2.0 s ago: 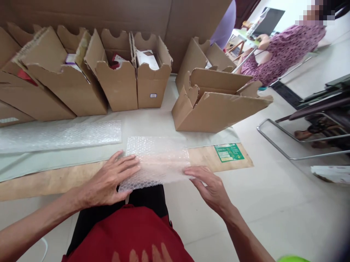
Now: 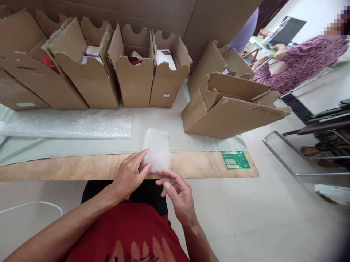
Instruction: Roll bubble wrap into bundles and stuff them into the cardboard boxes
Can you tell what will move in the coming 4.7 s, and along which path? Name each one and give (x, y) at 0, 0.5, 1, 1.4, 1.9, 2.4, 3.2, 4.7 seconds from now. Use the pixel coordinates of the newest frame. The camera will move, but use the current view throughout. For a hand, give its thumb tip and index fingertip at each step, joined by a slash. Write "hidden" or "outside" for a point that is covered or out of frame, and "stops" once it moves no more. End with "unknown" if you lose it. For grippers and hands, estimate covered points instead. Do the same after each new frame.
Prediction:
small bubble wrap sheet: (156, 151) (156, 149) (154, 152) (154, 146) (171, 171) outside (260, 89) (215, 97)
open cardboard box with red packet: (230, 109) (230, 109) (230, 109) (230, 109) (230, 109) (230, 109) (236, 107) (228, 115)
left hand: (148, 163)/(150, 151) (145, 169)/(154, 154) (145, 158)/(149, 156) (144, 154)/(140, 142) (166, 170)/(164, 142) (221, 103)/(232, 89) (206, 103)/(218, 101) (205, 128)/(209, 98)
right hand: (166, 180)/(162, 171) (156, 177)/(153, 164) (166, 161)/(161, 157) (166, 154)/(159, 150) (171, 180)/(171, 154) outside (270, 83)/(276, 84) (262, 126)/(262, 116)

